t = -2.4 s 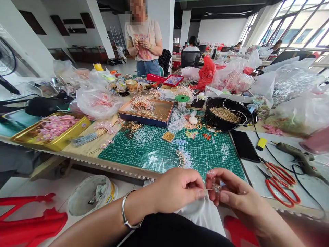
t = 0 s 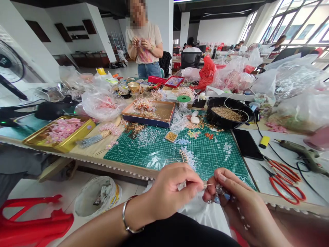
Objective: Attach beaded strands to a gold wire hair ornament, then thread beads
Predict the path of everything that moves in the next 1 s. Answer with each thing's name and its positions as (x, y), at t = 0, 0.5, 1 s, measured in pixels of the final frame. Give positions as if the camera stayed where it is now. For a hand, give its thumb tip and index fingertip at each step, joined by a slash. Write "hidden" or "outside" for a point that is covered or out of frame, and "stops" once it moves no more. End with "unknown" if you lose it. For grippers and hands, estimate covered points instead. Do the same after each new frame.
thin beaded wire strand: (220, 191) (212, 213) (243, 183)
left hand: (201, 185)/(203, 189) (202, 195)/(203, 198) (178, 153)/(177, 158)
right hand: (218, 171)/(217, 182) (206, 205)/(204, 204) (235, 165)/(237, 173)

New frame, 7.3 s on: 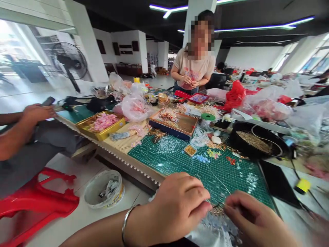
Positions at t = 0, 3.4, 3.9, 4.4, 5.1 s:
gold wire hair ornament with blue flowers: (216, 216) (225, 228) (220, 192) (222, 199) (221, 204)
left hand: (212, 206)/(209, 201) (211, 196)/(218, 189) (213, 203)/(219, 192) (214, 201)/(216, 198) (216, 195)/(213, 204)

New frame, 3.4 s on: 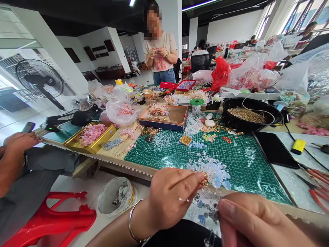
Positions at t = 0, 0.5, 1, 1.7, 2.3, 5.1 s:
gold wire hair ornament with blue flowers: (216, 216) (209, 178) (212, 185) (213, 190) (215, 202) (221, 221)
thin beaded wire strand: (200, 202) (199, 203) (201, 195) hidden hidden hidden
left hand: (200, 186)/(206, 176) (204, 191)/(208, 179) (205, 189)/(208, 185) (206, 181)/(205, 191) (201, 190)/(203, 196) (207, 217)/(207, 216)

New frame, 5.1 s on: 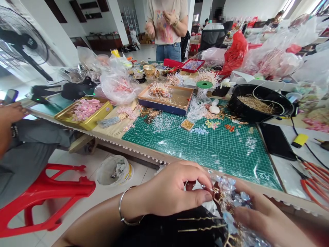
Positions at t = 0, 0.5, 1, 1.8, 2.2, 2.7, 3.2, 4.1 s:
gold wire hair ornament with blue flowers: (227, 204) (230, 211) (235, 222) (239, 239) (230, 231) (242, 236) (239, 224) (252, 223)
left hand: (214, 201)/(213, 199) (193, 182)/(202, 178) (228, 202)/(222, 194) (228, 222)/(226, 213) (217, 191)/(218, 193) (248, 214)/(255, 190) (224, 228)/(219, 209) (219, 211)/(218, 210)
right hand: (225, 204)/(211, 181) (235, 182)/(209, 181) unknown

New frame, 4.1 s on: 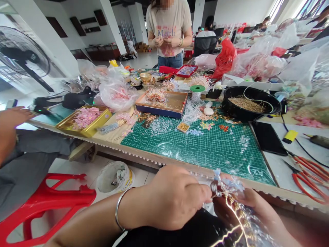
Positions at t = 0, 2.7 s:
gold wire hair ornament with blue flowers: (234, 209) (235, 152)
left hand: (205, 201)/(206, 201) (216, 166)/(224, 173)

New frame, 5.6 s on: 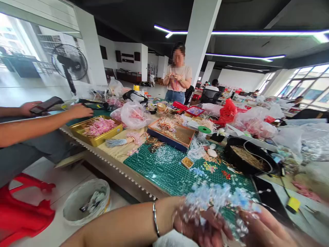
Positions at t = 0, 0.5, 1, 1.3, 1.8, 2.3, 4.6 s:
gold wire hair ornament with blue flowers: (217, 202) (216, 203) (214, 204) (212, 218) (225, 221) (216, 237) (247, 149)
red-handled pliers: outside outside outside outside outside outside (288, 174)

